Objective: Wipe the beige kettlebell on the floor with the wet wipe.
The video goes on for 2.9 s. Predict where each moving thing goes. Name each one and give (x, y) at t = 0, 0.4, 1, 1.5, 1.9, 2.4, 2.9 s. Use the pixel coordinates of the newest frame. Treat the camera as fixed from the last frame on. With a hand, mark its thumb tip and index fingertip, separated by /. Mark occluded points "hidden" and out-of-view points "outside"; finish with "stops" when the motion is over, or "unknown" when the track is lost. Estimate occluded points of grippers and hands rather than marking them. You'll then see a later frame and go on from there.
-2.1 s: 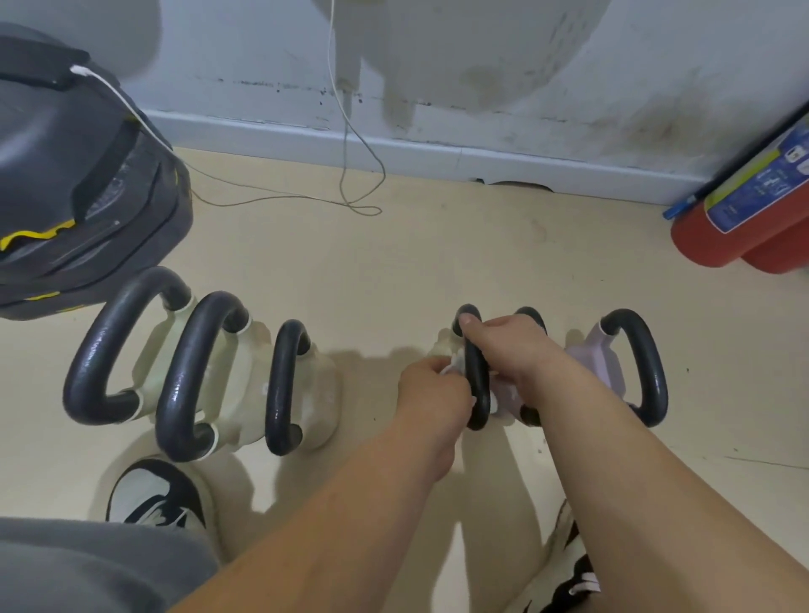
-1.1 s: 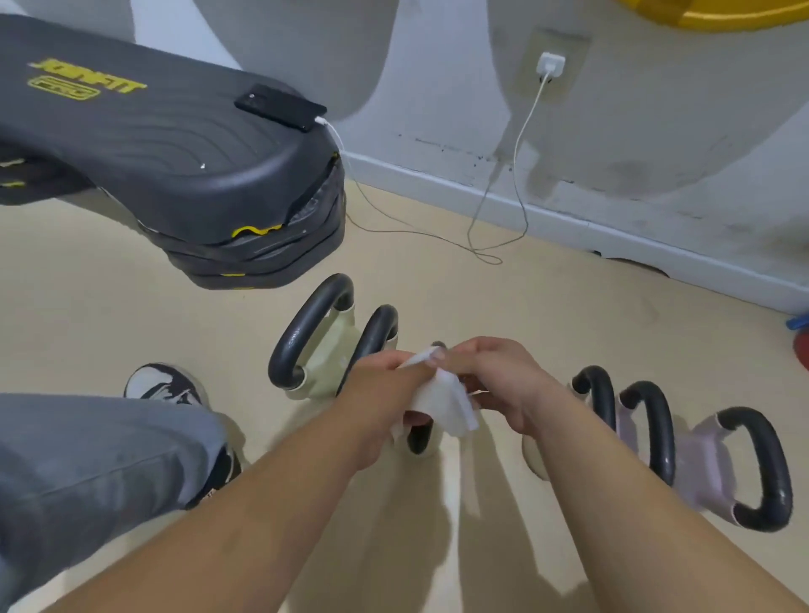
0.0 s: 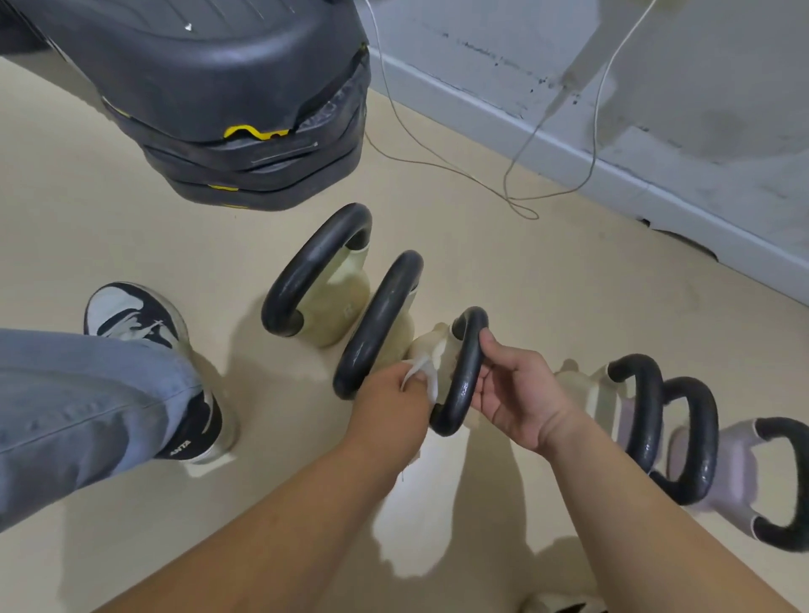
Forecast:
white wet wipe: (423, 375) (446, 414) (441, 399) (473, 308) (472, 306) (473, 296) (488, 305)
small beige kettlebell: (449, 369) (454, 375) (456, 386) (462, 389) (461, 390) (444, 403) hidden
left hand: (418, 367)/(438, 372) (444, 381)/(463, 385) (435, 362)/(454, 368) (472, 315)/(491, 302) (469, 325)/(490, 302) (464, 321)/(486, 300) (470, 364)/(478, 327)
right hand: (477, 336)/(448, 346) (486, 345)/(464, 362) (477, 356)/(460, 373) (480, 344)/(451, 361) (459, 356)/(447, 340) (458, 339)/(447, 329) (467, 358)/(464, 359)

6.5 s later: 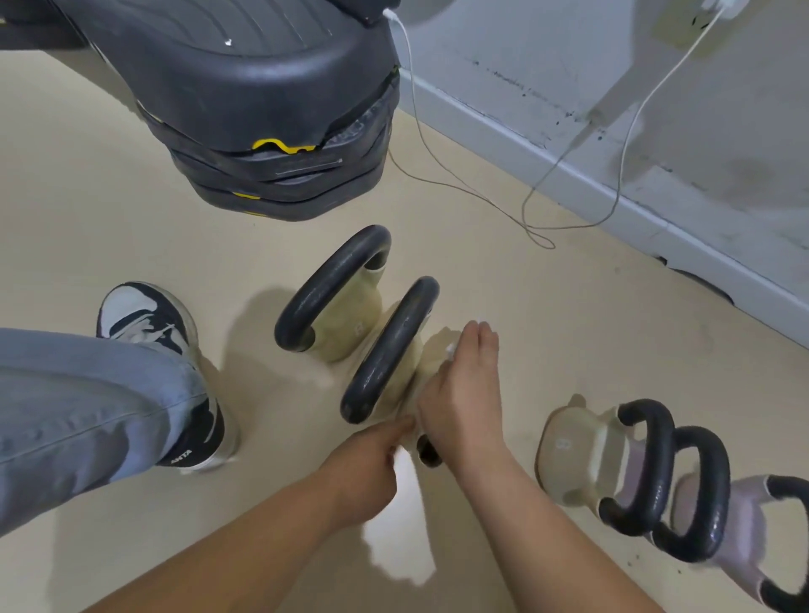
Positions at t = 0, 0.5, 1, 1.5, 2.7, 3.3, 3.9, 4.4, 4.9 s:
white wet wipe: (453, 350) (464, 376) (424, 424) (455, 421) (464, 392) (465, 342) (475, 351) (459, 335) (459, 349)
left hand: (389, 456)/(427, 432) (396, 478)/(422, 444) (384, 459)/(420, 405) (423, 465)/(423, 439) (387, 464)/(407, 431) (414, 427)/(421, 431) (437, 436)/(445, 418) (416, 413)/(430, 404) (427, 434)/(435, 404)
right hand: (451, 374)/(451, 339) (446, 372)/(467, 348) (408, 437)/(443, 397) (441, 412)/(458, 391) (429, 470)/(403, 415) (458, 350)/(463, 323) (453, 368)/(467, 354) (437, 375)/(451, 351) (453, 372)/(454, 334)

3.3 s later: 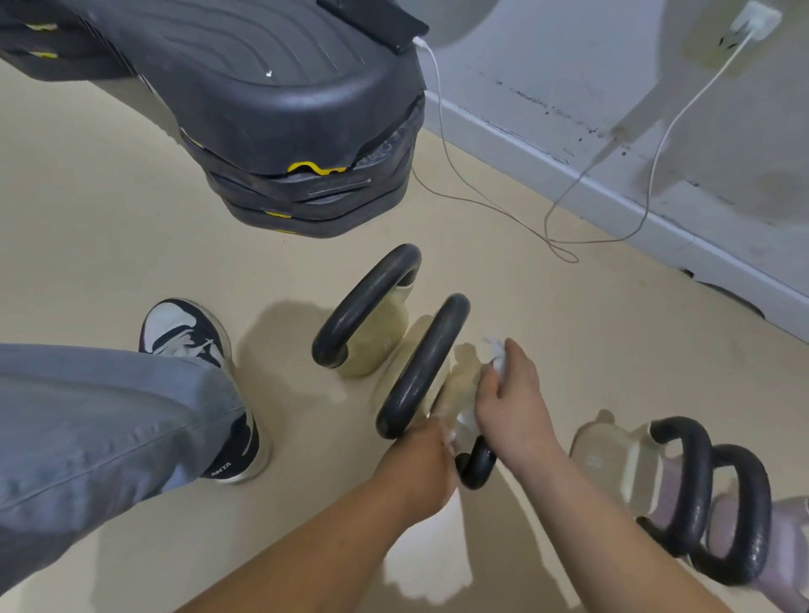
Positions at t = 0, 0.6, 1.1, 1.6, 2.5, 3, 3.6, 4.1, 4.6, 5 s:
white wet wipe: (497, 358) (507, 367) (491, 351) (492, 365) (469, 422) (539, 427) (590, 433) (599, 404) (416, 412) (371, 412)
small beige kettlebell: (465, 407) (464, 405) (459, 404) (464, 409) (472, 403) (517, 412) (581, 437) (570, 436) stops
left hand: (446, 443)/(454, 446) (471, 452)/(479, 434) (449, 428)/(462, 419) (460, 450)/(466, 419) (458, 425)/(477, 416) (496, 467)/(506, 407) (558, 452)/(577, 443) (542, 392)/(573, 423) (403, 344)/(414, 348) (360, 357)/(383, 372)
right hand: (491, 366)/(494, 339) (486, 385)/(499, 370) (471, 392)/(482, 367) (487, 389)/(486, 350) (504, 391)/(469, 409) (551, 380)/(541, 382) (609, 424)/(600, 429) (591, 396)/(619, 394) (449, 420)/(426, 393) (391, 389)/(393, 393)

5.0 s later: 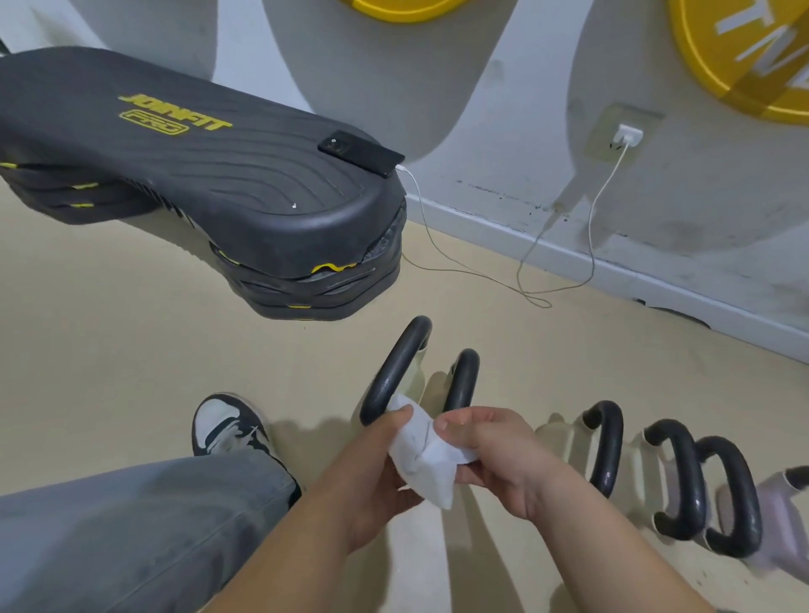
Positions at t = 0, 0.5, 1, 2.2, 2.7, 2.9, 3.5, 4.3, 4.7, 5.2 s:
white wet wipe: (426, 454) (381, 387) (419, 402) (426, 403) (416, 411) (423, 405) (453, 374) (468, 365) (456, 383) (464, 368)
large beige kettlebell: (455, 389) (455, 389) (450, 413) (455, 410) (451, 408) (453, 399) (463, 384) (454, 390) (458, 389) (463, 384)
left hand: (412, 410)/(427, 421) (403, 391)/(389, 417) (415, 397)/(422, 425) (426, 395)/(417, 434) (409, 395)/(439, 432) (431, 395)/(451, 422) (476, 365)/(483, 395) (471, 407)/(468, 336) (462, 435)/(459, 358) (457, 427)/(470, 350)
right hand: (438, 432)/(438, 436) (489, 417)/(483, 424) (451, 424)/(471, 406) (447, 424)/(459, 407) (451, 434)/(458, 411) (444, 434)/(454, 413) (447, 406)/(453, 411) (463, 434)/(461, 415) (458, 430)/(461, 410) (463, 426)/(459, 411)

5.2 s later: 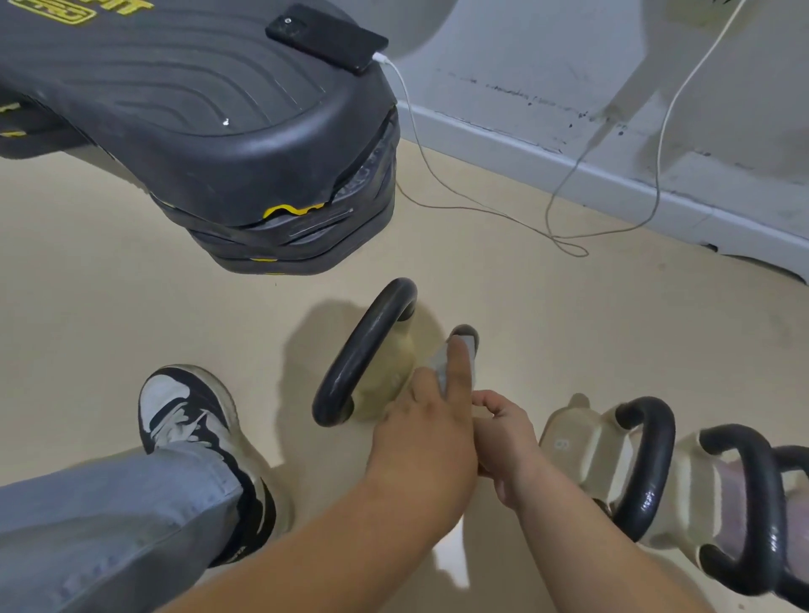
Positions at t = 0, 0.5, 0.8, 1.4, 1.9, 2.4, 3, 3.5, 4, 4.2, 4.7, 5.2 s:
white wet wipe: (451, 358) (462, 324) (456, 339) (465, 349) (466, 312) (480, 327) (451, 339) (437, 426) (437, 409) (445, 396) (478, 405) (393, 507)
large beige kettlebell: (453, 373) (451, 410) (446, 406) (441, 416) (437, 424) hidden hidden (440, 403) (427, 417) (419, 407) (426, 402) (414, 409)
left hand: (438, 435)/(461, 334) (465, 370)/(466, 322) (448, 393)/(461, 316) (453, 438)/(472, 369) (478, 359)/(473, 362) (455, 397)/(486, 324) (464, 439)/(474, 387) (408, 517)/(427, 487) (356, 474)/(382, 456) (348, 476)/(375, 453) (337, 486)/(362, 458) (343, 490)/(367, 480)
right hand: (454, 420)/(451, 399) (457, 427)/(451, 400) (456, 430)/(453, 397) (452, 427)/(446, 397) (443, 420)/(453, 398) (455, 429)/(451, 397) (477, 427)/(465, 428) (465, 379)/(415, 409) (470, 369)/(419, 401) (419, 400)/(419, 398) (373, 410)/(402, 414) (393, 461)/(416, 453)

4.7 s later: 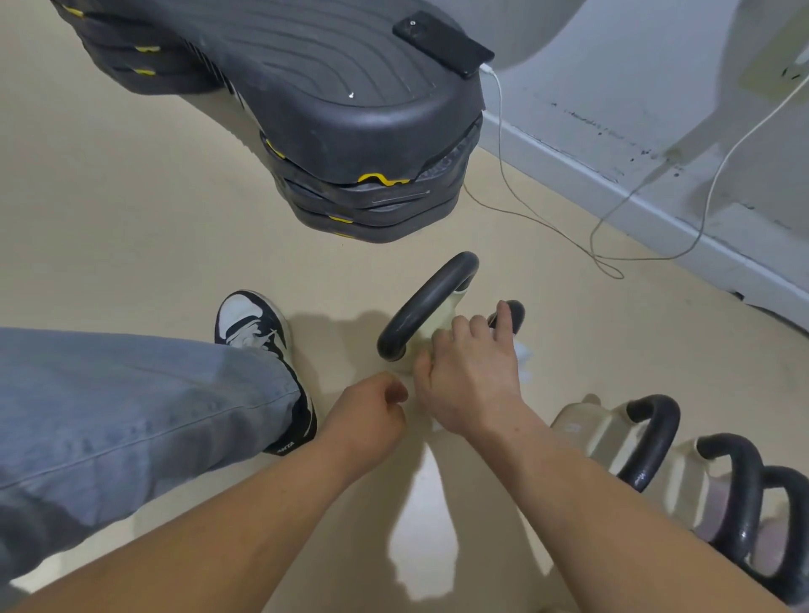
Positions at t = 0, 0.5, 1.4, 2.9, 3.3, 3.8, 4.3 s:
white wet wipe: (520, 361) (433, 430) (490, 303) (475, 318) (440, 367) (465, 405) (487, 363)
large beige kettlebell: (474, 354) (463, 357) (468, 355) (463, 360) (485, 350) (490, 358) (494, 351)
left hand: (387, 406)/(408, 391) (390, 411)/(412, 407) (432, 371)/(456, 356) (440, 380)/(459, 381) (436, 372)/(437, 386) (462, 330)/(456, 332) (507, 375)/(473, 364)
right hand: (433, 346)/(450, 361) (441, 392)/(458, 392) (490, 308)/(489, 302) (464, 347)/(460, 332) (459, 375)/(454, 326) (490, 347)/(478, 386) (522, 391)/(497, 391)

